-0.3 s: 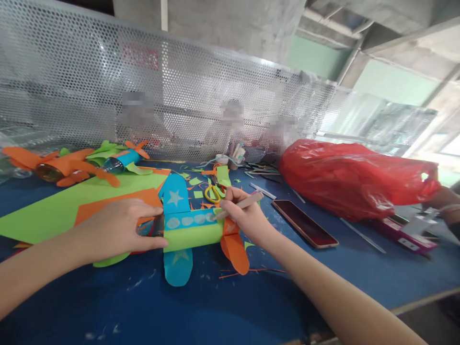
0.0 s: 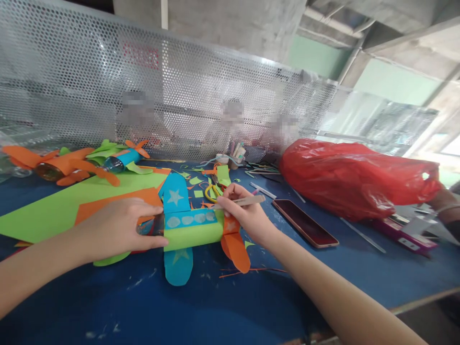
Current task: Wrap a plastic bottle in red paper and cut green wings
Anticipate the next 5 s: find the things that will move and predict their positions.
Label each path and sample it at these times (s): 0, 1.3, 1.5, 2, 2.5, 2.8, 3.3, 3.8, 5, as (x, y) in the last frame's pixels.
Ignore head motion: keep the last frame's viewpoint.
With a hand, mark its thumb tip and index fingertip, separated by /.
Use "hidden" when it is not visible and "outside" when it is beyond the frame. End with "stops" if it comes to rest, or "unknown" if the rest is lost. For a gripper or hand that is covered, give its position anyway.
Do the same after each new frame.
left hand: (169, 237)/(160, 225) (169, 238)/(159, 224) (168, 237)/(157, 229) (169, 237)/(156, 229) (168, 237)/(159, 223) (168, 237)/(155, 229) (165, 245)/(155, 229) stops
right hand: (218, 197)/(227, 201) (222, 199)/(235, 205) (221, 199)/(235, 206) (222, 199)/(235, 206) (223, 200)/(236, 206) (221, 200)/(235, 206) (222, 198)/(235, 205) (221, 203)/(234, 208) (213, 208)/(227, 212)

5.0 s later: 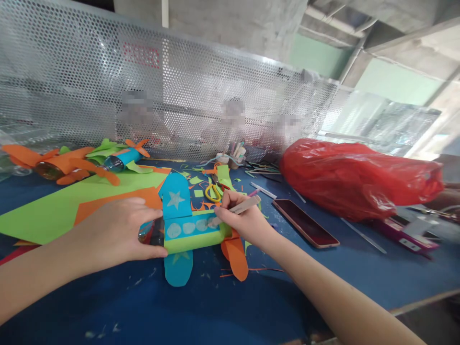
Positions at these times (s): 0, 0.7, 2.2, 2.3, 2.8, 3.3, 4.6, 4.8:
green and blue bottle airplane: (193, 231) (194, 232) (192, 227) (191, 227) (185, 222) stops
silver marker pen: (239, 209) (238, 207) (248, 198) (239, 200) (250, 195) (223, 223) (214, 234) (235, 189)
left hand: (166, 246)/(153, 231) (166, 246)/(155, 229) (168, 236)/(165, 202) (168, 230)/(161, 196) (134, 191)/(146, 194) (171, 227)/(181, 206) (176, 237)/(175, 237) (174, 218)/(166, 203)
right hand: (213, 208)/(227, 212) (215, 205)/(229, 210) (229, 183)/(237, 196) (226, 186)/(230, 199) (236, 180)/(239, 183) (215, 212)/(222, 220) (207, 230)/(213, 236) (241, 180)/(236, 190)

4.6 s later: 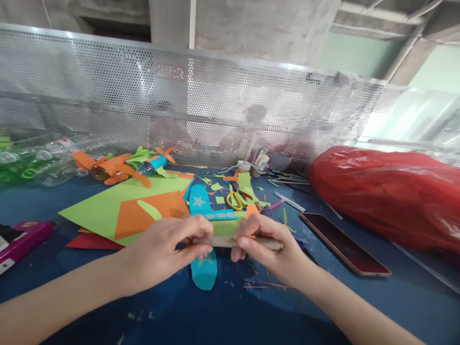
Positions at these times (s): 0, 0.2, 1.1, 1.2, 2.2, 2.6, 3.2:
green and blue bottle airplane: (219, 225) (219, 225) (216, 208) (212, 204) (207, 178) (218, 187) (223, 189)
silver marker pen: (243, 242) (263, 200) (263, 201) (261, 197) hidden hidden hidden
left hand: (206, 242)/(205, 241) (203, 223)/(195, 209) unknown
right hand: (238, 238)/(241, 245) (270, 192)/(264, 201) (264, 192)/(260, 198) (259, 197)/(255, 200) (236, 223)/(229, 216) (230, 216)/(229, 206) (222, 217)/(220, 217)

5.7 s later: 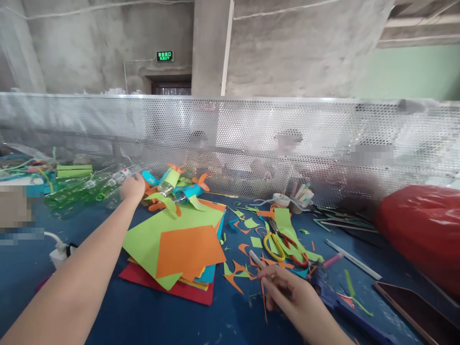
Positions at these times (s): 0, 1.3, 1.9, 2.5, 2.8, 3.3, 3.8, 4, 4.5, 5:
silver marker pen: (260, 265) (269, 271) (270, 275) (274, 276) (273, 275) (271, 274) (271, 274) (269, 273) hidden hidden
clear plastic bottle: (124, 186) (171, 158) (239, 213) (243, 215) stops
small orange paper sheet: (189, 251) (189, 251) (189, 251) (189, 251) (189, 251) (191, 259) (200, 260) (221, 254) (249, 256) (249, 252)
left hand: (145, 180)/(139, 178) (179, 175)/(175, 174) (218, 215)/(216, 210) (230, 225)/(222, 224) (224, 222)/(218, 220) (200, 250)/(198, 232) (212, 240)/(210, 232) (229, 229)/(227, 229) (223, 242)/(221, 232) (201, 283)/(210, 260)
right hand: (261, 276)/(259, 283) (264, 292)/(257, 293) (267, 297)/(260, 299) (267, 301)/(260, 302) (268, 301)/(260, 302) (266, 302)/(259, 303) (266, 302)/(259, 303) (266, 300)/(255, 288) (265, 293)/(256, 280) (248, 303)/(239, 288)

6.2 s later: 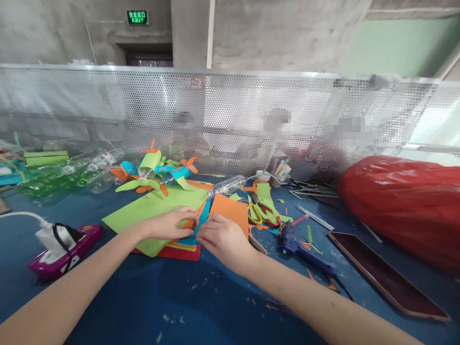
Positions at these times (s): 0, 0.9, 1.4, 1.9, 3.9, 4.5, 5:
red paper sheet: (175, 253) (175, 253) (175, 253) (165, 252) (280, 198) (394, 129) (251, 253)
right hand: (198, 237)/(198, 243) (200, 235)/(192, 225) (199, 245)/(202, 246) (193, 258)/(196, 255) outside unknown

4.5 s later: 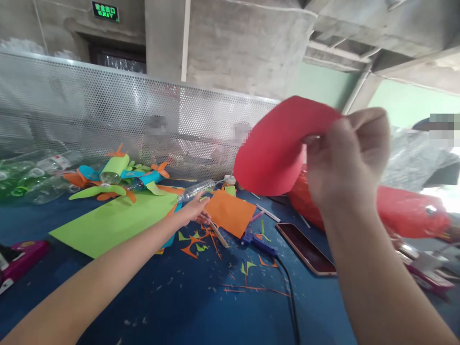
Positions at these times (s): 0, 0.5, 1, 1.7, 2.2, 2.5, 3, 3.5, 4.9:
red paper sheet: (280, 146) (212, 244) (188, 262) (191, 253) (191, 244) stops
right hand: (329, 123)/(351, 132) (206, 315)/(215, 327) (231, 303)/(219, 303) (227, 291)/(220, 290) (224, 270)/(229, 261) (224, 267)/(230, 258) (223, 267)/(228, 268) (222, 267)/(228, 268) (198, 301)/(191, 280)

